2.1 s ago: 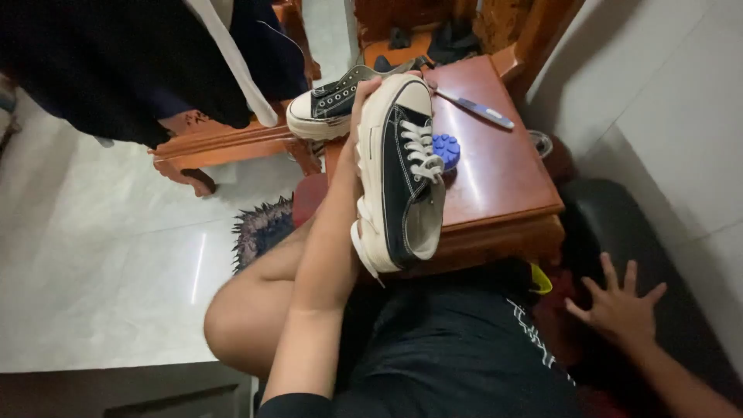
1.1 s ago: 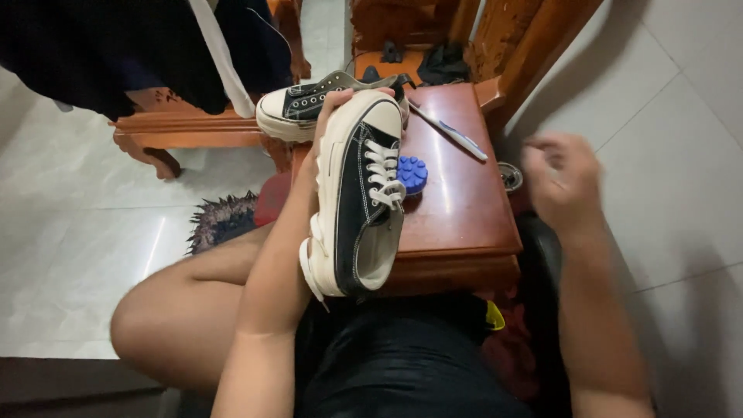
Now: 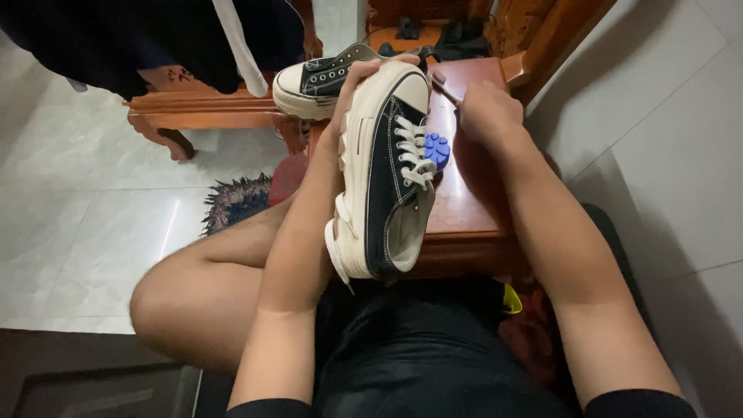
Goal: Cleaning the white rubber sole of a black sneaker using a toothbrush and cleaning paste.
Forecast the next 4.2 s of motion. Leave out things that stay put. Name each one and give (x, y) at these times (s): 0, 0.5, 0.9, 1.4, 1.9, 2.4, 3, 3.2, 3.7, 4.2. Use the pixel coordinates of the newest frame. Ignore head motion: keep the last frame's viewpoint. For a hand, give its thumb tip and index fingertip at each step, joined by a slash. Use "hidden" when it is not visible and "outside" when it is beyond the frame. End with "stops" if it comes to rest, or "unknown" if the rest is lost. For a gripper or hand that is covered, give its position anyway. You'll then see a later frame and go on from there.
white and blue toothbrush: (453, 99) (481, 37) (454, 21) (435, 100) (440, 77) (462, 68) (456, 64) (456, 65) (453, 63) (448, 67)
right hand: (470, 107)/(469, 106) (478, 52)/(480, 36) (463, 26)/(450, 47) (450, 70)/(456, 103) (462, 54)/(466, 85) (479, 46)/(482, 79) (468, 49)/(464, 85) (468, 49)/(462, 85) (463, 46)/(456, 86) (460, 48)/(466, 87)

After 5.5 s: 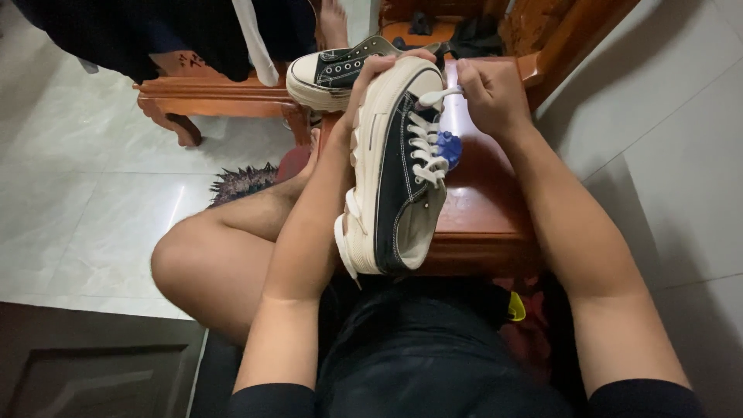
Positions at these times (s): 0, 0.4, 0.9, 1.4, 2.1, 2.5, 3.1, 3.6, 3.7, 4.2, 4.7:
black sneaker with white laces: (398, 166) (400, 169) (397, 169) (390, 168) (365, 138) (363, 105) (404, 51) (569, 37) (568, 34) (514, 47) (501, 58)
black sneaker without laces: (341, 73) (341, 73) (341, 73) (341, 73) (341, 73) (341, 73) (365, 75) (380, 76) (378, 77) (374, 33) (331, 34)
white and blue toothbrush: (456, 91) (461, 75) (452, 96) (463, 86) (472, 93) (472, 96) (474, 102) (476, 108) stops
left hand: (394, 57)/(435, 59) (394, 59)/(433, 61) (389, 58)/(430, 58) (365, 56)/(411, 50) (325, 47)/(369, 27) (288, 28)/outside (266, 40)/(292, 3) (409, 90)/(395, 57) (398, 91)/(393, 65) (344, 38)/(342, 34) (281, 43)/(290, 46)
right hand: (462, 63)/(480, 96) (472, 52)/(484, 90) (461, 70)/(476, 96) (477, 64)/(488, 84) (474, 87)/(500, 83) (457, 127)/(463, 17) (477, 89)/(483, 50) (554, 22)/(580, 28) (552, 15)/(582, 30) (500, 52)/(520, 35) (495, 89)/(514, 69)

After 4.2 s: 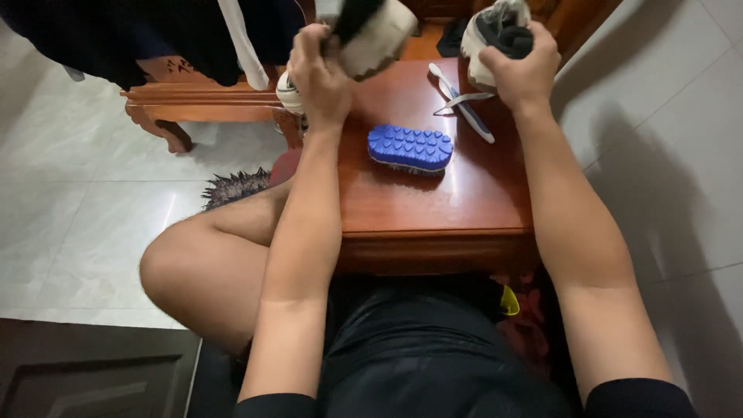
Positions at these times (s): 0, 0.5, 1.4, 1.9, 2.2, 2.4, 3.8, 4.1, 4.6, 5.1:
black sneaker with white laces: (499, 44) (486, 55) (484, 69) stops
black sneaker without laces: (360, 33) (315, 32) (305, 70) (341, 135) (359, 164) (359, 170) (369, 187) (376, 198) (379, 200) (382, 202)
blue scrub brush: (410, 149) (410, 149) (403, 145) (498, 44) (511, 37) (497, 41) (412, 77) (392, 85) (399, 87) (389, 84)
left hand: (331, 40)/(328, 35) (267, 45)/(275, 48) (293, 50)/(311, 47) (309, 55)/(348, 69) (350, 116)/(373, 106) (339, 126)/(373, 109) (405, 126)/(401, 117) (402, 130)/(390, 109) (402, 130)/(410, 121) (397, 129)/(403, 122)
right hand: (486, 51)/(506, 34) (483, 88)/(501, 68) (400, 172)/(397, 127) (501, 55)/outside (481, 37)/outside (471, 42)/outside (411, 109)/(411, 78) (408, 109)/(395, 88) (414, 117)/(407, 99) (412, 113)/(401, 89)

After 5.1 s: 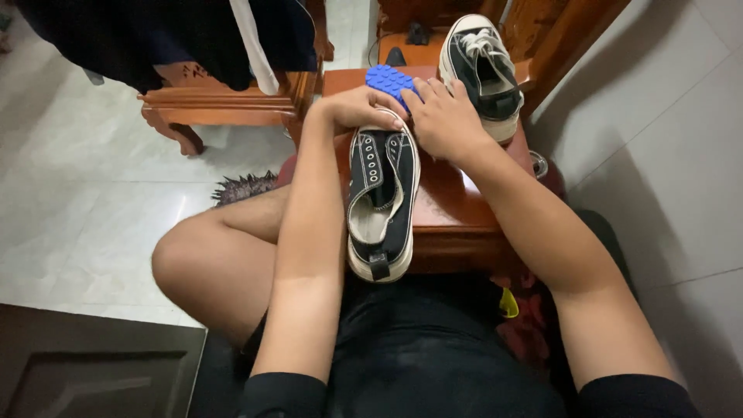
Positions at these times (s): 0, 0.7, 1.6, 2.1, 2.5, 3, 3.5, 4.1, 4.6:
blue scrub brush: (394, 86) (396, 89) (396, 89) (396, 89) (396, 89) (396, 89) (383, 79) (370, 81) (369, 79)
left hand: (400, 128)/(406, 122) (404, 113)/(401, 122) stops
right hand: (415, 114)/(405, 91) (504, 30)/(490, 19) unknown

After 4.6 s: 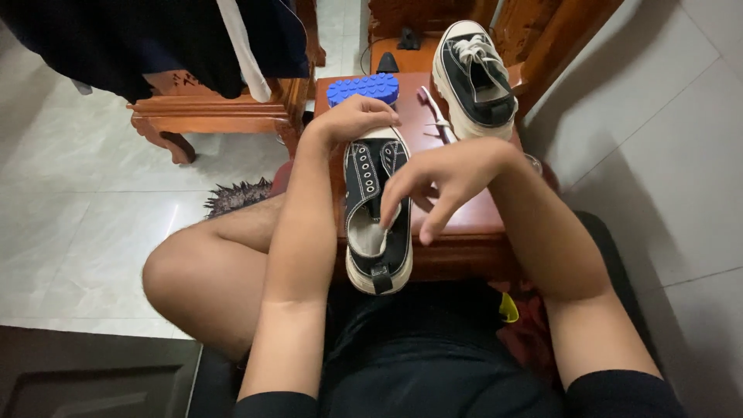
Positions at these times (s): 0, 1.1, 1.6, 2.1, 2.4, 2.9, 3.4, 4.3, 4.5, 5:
black sneaker without laces: (377, 209) (399, 207) stops
white and blue toothbrush: (441, 118) (436, 114) (436, 121) (436, 125) (427, 139) (455, 73) (457, 75) (415, 71) (401, 102) (401, 123)
blue scrub brush: (362, 91) (362, 91) (362, 91) (362, 91) (362, 91) (339, 85) (335, 100) (377, 110) (382, 116) (376, 109)
left hand: (398, 121)/(400, 125) (380, 109)/(396, 104) (378, 111)/(392, 108) (378, 114)/(391, 111) (376, 123)/(391, 125) (378, 122)/(388, 132) (323, 76)/(326, 96) (391, 104)/(380, 105) (392, 121)/(388, 106) (394, 122)/(390, 116)
right hand: (425, 236)/(383, 225) (434, 134)/(441, 133) (445, 138)/(449, 135) (441, 149)/(450, 141) (422, 159)/(440, 153) (469, 75)/(453, 79) (475, 68)/(455, 72) (476, 92)/(438, 63) (462, 109)/(423, 93) (406, 112)/(397, 115)

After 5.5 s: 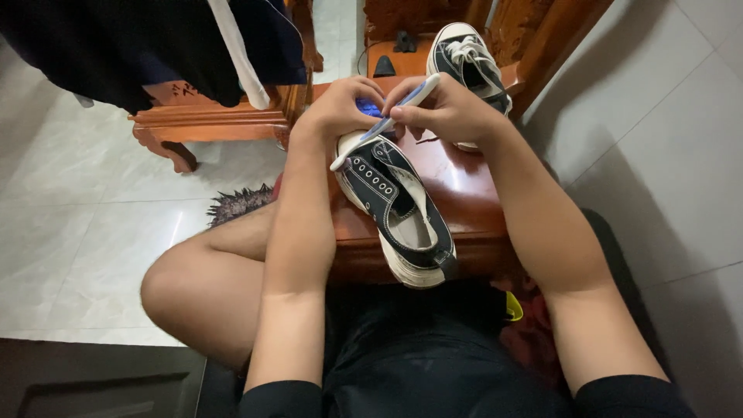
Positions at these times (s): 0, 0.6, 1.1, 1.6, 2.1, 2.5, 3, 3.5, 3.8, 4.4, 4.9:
white and blue toothbrush: (387, 122) (385, 118) (405, 125) (388, 114) (392, 139) (403, 135) (396, 131) (395, 122) (398, 116) (405, 114) (408, 133)
left hand: (390, 126)/(387, 114) (391, 129)/(390, 114) (386, 102)/(383, 107) stops
right hand: (391, 114)/(383, 115) (391, 109)/(384, 113) (405, 105)/(404, 117) (396, 107)/(391, 110) (384, 123)/(388, 130) (397, 103)/(407, 123) (392, 110)/(406, 125) (394, 95)/(401, 118) (394, 86)/(398, 109) (400, 85)/(406, 110) (400, 98)/(413, 118)

